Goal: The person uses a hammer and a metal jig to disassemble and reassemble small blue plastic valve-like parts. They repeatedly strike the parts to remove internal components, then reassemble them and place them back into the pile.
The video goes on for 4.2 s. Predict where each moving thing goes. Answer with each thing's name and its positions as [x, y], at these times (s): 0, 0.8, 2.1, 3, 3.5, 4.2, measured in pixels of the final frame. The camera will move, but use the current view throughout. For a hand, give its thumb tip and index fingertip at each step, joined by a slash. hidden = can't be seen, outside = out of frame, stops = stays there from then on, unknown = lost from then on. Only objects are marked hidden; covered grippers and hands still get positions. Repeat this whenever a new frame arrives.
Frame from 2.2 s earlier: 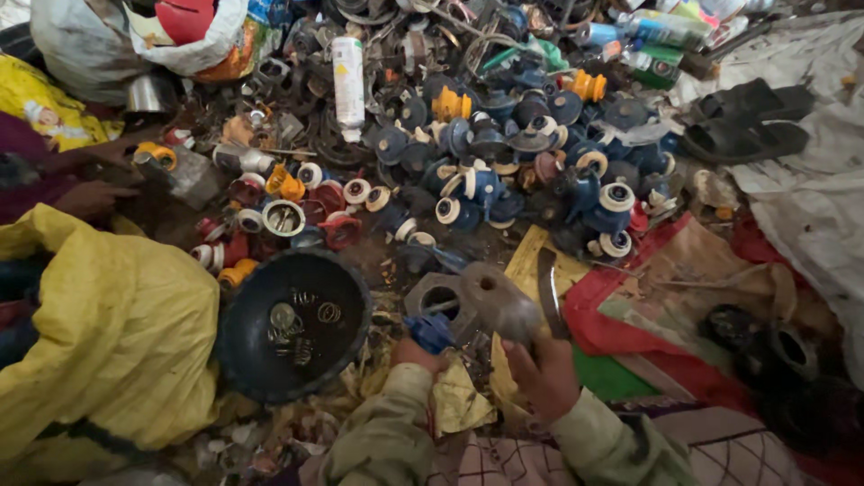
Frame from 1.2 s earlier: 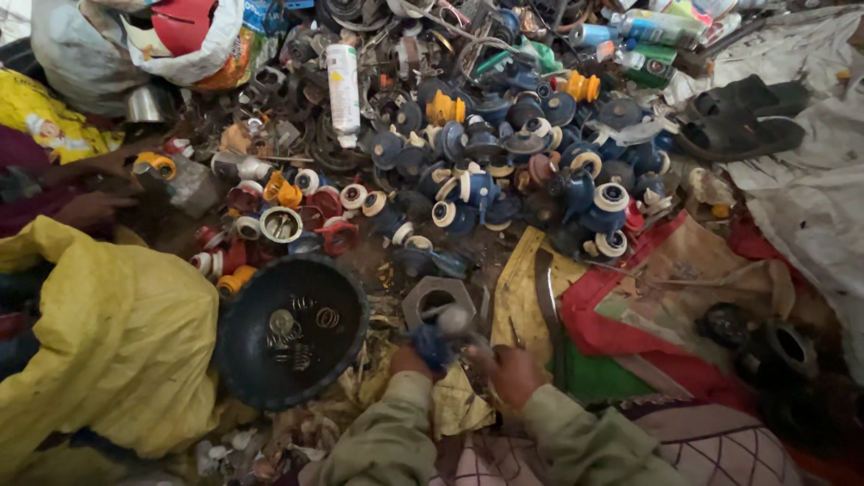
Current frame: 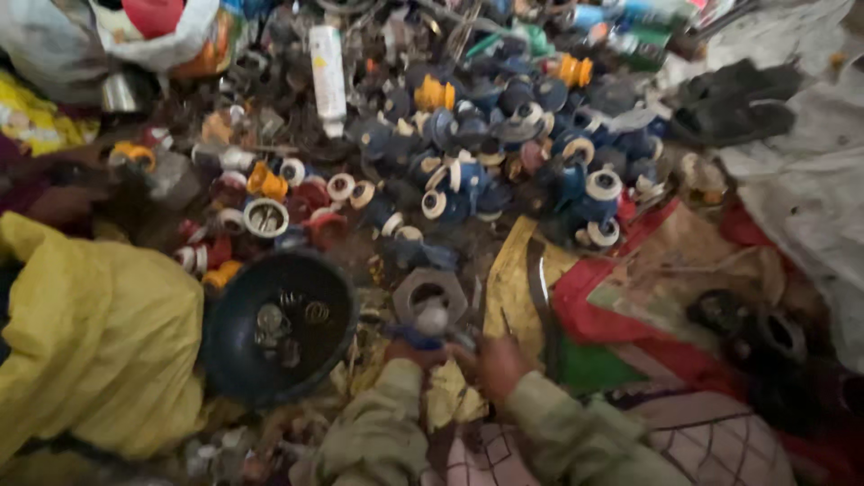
metal hammer: [450, 332] [462, 325] [446, 342] [477, 324] [444, 332] [527, 359]
blue valve body: [417, 337] [413, 332] [413, 348] [424, 340] [416, 340] [424, 356]
left hand: [447, 357]/[432, 354] [439, 356]/[416, 343] [443, 360]/[423, 348] [444, 356]/[426, 345] [443, 355]/[426, 344] [445, 370]/[422, 357]
right hand: [455, 352]/[472, 356] [462, 343]/[481, 364] [448, 353]/[469, 362] [476, 339]/[492, 359] [449, 339]/[467, 346] [509, 380]/[527, 374]

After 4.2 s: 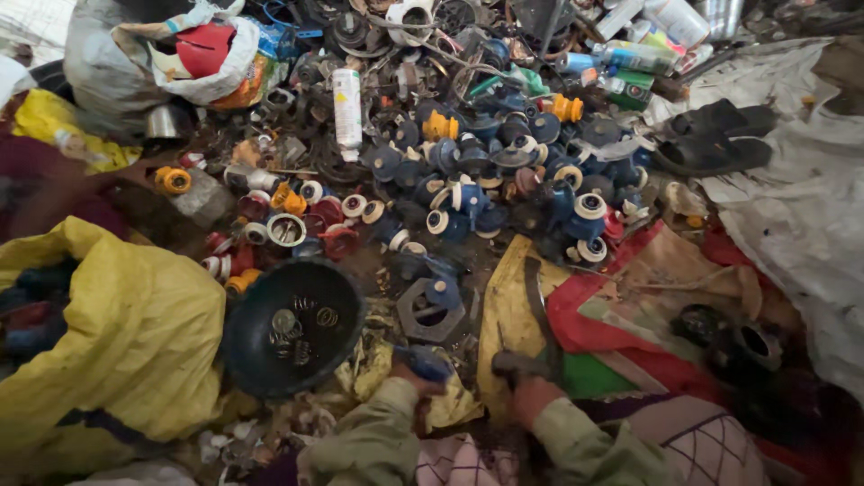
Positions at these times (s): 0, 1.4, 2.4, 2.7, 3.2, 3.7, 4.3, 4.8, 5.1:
metal hammer: [520, 370] [514, 401] stops
blue valve body: [424, 364] [456, 382] stops
round metal disc: hidden [482, 362] hidden hidden hidden [464, 353] [482, 355] [483, 350] [483, 348]
small coil spring: hidden hidden hidden hidden hidden hidden [446, 359] [456, 349] [467, 342]
left hand: [444, 382]/[423, 370] [455, 299]/[436, 288] [339, 315]/[345, 321] [483, 369]/[477, 358] [485, 374]/[479, 361] [448, 344]/[454, 350] [451, 362]/[450, 342] [450, 353]/[447, 340] [463, 355]/[450, 341]
right hand: [504, 392]/[522, 388] [486, 362]/[495, 364] [490, 356]/[501, 353] [512, 341]/[521, 343] [507, 346]/[515, 349] [495, 352]/[494, 361] [495, 353]/[492, 353] stops

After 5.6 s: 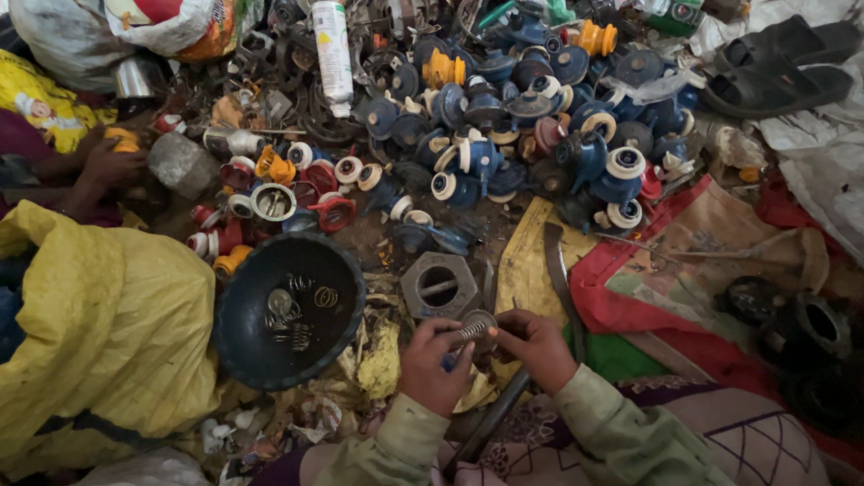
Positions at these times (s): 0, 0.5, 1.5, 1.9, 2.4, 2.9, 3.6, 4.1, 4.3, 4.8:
round metal disc: [479, 331] [484, 327] [502, 320] hidden hidden hidden hidden hidden hidden hidden
small coil spring: [471, 331] [473, 331] [480, 319] [467, 341] [469, 358] [488, 321] [476, 370] [470, 373] [468, 374] [478, 342]
left hand: [472, 348]/[464, 335] [485, 358]/[471, 339] [397, 309]/[434, 310] [411, 316]/[442, 306] [427, 327]/[459, 299] [386, 315]/[421, 295] [415, 332]/[473, 307] [409, 334]/[474, 309] [407, 332]/[472, 309] [446, 329]/[459, 326]
right hand: [495, 332]/[492, 328] [491, 339]/[489, 329] [501, 323]/[498, 315] [487, 348]/[484, 329] [477, 368]/[466, 353] [510, 332]/[504, 318] [479, 381]/[471, 360] [475, 387]/[468, 367] [472, 386]/[465, 367] [495, 358]/[492, 336]

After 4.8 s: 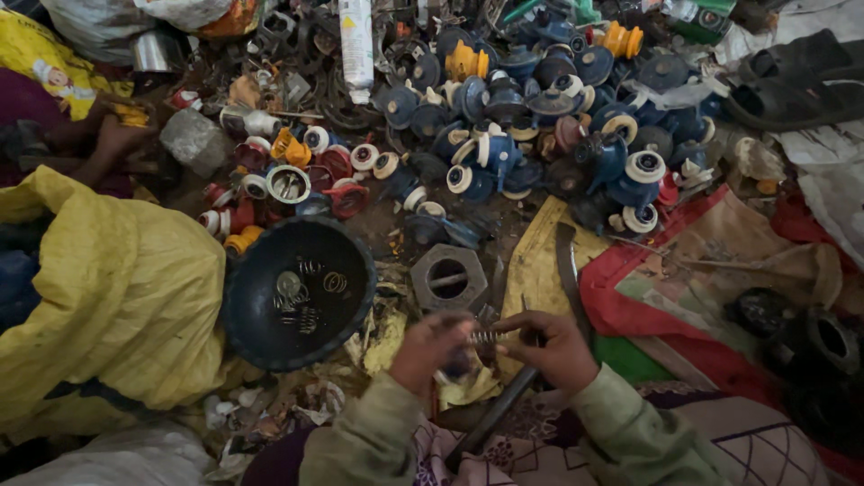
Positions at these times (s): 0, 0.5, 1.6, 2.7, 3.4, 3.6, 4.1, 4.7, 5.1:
blue valve body: [459, 366] [459, 366] [459, 366] [459, 366] [459, 366] [459, 366] [465, 340] [516, 322] [532, 309]
round metal disc: hidden [537, 342] [487, 333] [426, 290] [315, 284] stops
small coil spring: [485, 336] [475, 336] hidden hidden [308, 265] [308, 265] hidden hidden hidden
left hand: [456, 321]/[468, 319] [476, 340]/[478, 328] [469, 332]/[475, 329] [395, 304]/[407, 300] [427, 331]/[409, 324] [452, 357]/[425, 347] [443, 334]/[444, 335] [484, 344]/[480, 333] [412, 296]/[406, 290]
right hand: [502, 352]/[500, 330] [569, 281]/[497, 293] [542, 295]/[487, 308] [518, 310]/[491, 308] [519, 310]/[496, 310] [516, 309]/[493, 311] [519, 306]/[505, 311] [510, 323]/[491, 329] [528, 323]/[517, 315]

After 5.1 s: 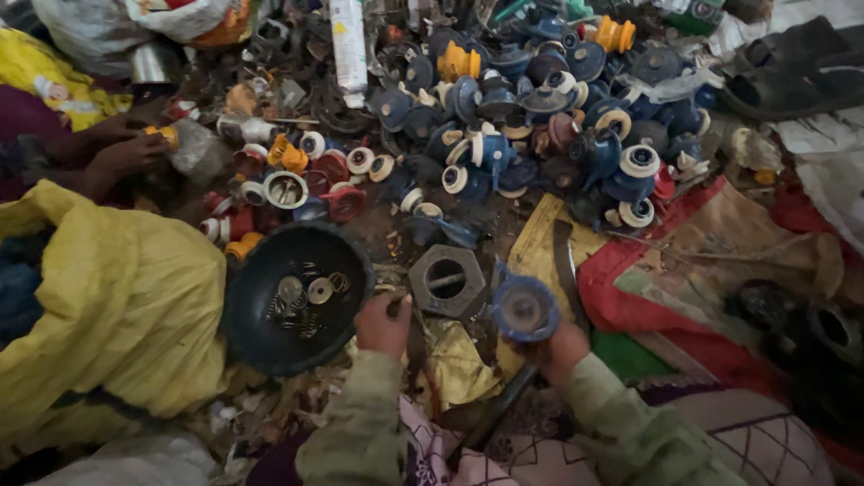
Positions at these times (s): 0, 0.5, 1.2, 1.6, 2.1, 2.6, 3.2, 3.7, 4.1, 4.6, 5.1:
blue valve body: [524, 309] [527, 304] [527, 304] [526, 296] [535, 290] [519, 293] [517, 313] [513, 309] [513, 307] [508, 333] [499, 360]
left hand: [412, 300]/[406, 294] [430, 311]/[429, 304] [423, 295]/[416, 299] [389, 241]/[384, 241] [386, 244]/[385, 246] [320, 247]/[331, 243] [236, 409]/[226, 367] [339, 387]/[332, 390] [170, 316]/[170, 315] [412, 327]/[419, 318] [503, 398]/[491, 333]
right hand: [528, 323]/[518, 316] [536, 306]/[519, 307] [542, 307]/[523, 306] [538, 297]/[519, 300] [540, 290]/[522, 294] [529, 294]/[513, 299] [521, 297]/[506, 301] [516, 298]/[502, 302] [504, 301]/[492, 306] [518, 325]/[506, 329] [512, 330]/[492, 343]

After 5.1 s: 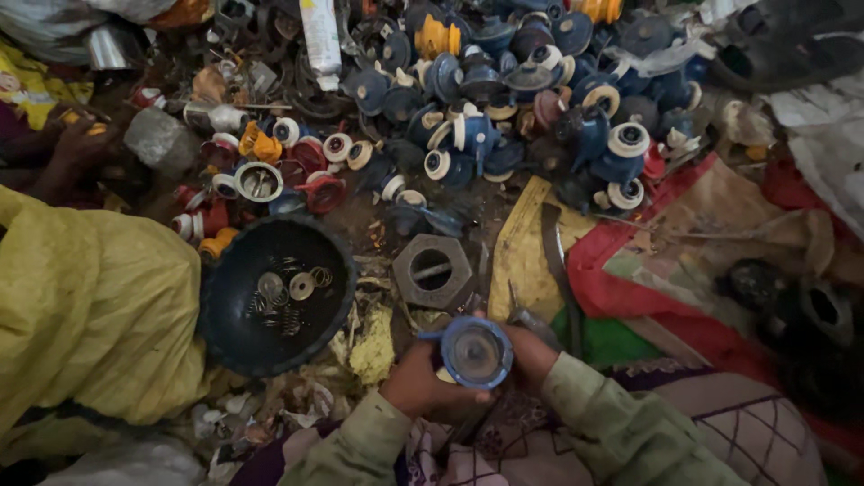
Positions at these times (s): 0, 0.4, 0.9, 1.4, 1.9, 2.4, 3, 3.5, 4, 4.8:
metal hammer: [510, 371] [517, 356] [521, 334] [486, 279] [442, 307] [447, 304] [437, 307] [433, 310] [437, 310] [428, 318]
blue valve body: [474, 352] [376, 311] [416, 318] [414, 319] [410, 318] [419, 319] [414, 319] [412, 322] [411, 322] [416, 327]
left hand: [477, 391]/[466, 324] [404, 311]/[373, 313] [440, 333]/[424, 311] [443, 329]/[419, 308] [442, 330]/[428, 307] [440, 322]/[431, 315] [440, 323]/[429, 313] [434, 320]/[430, 313] [444, 324]/[435, 319] [447, 323]/[435, 318]
right hand: [491, 318]/[471, 332] [523, 335]/[519, 330] [515, 327]/[513, 328] [489, 337]/[498, 298] [473, 338]/[461, 297] [457, 335]/[464, 300] [454, 336]/[456, 298] [454, 341]/[451, 303] [460, 346]/[459, 301] [451, 335]/[449, 295]

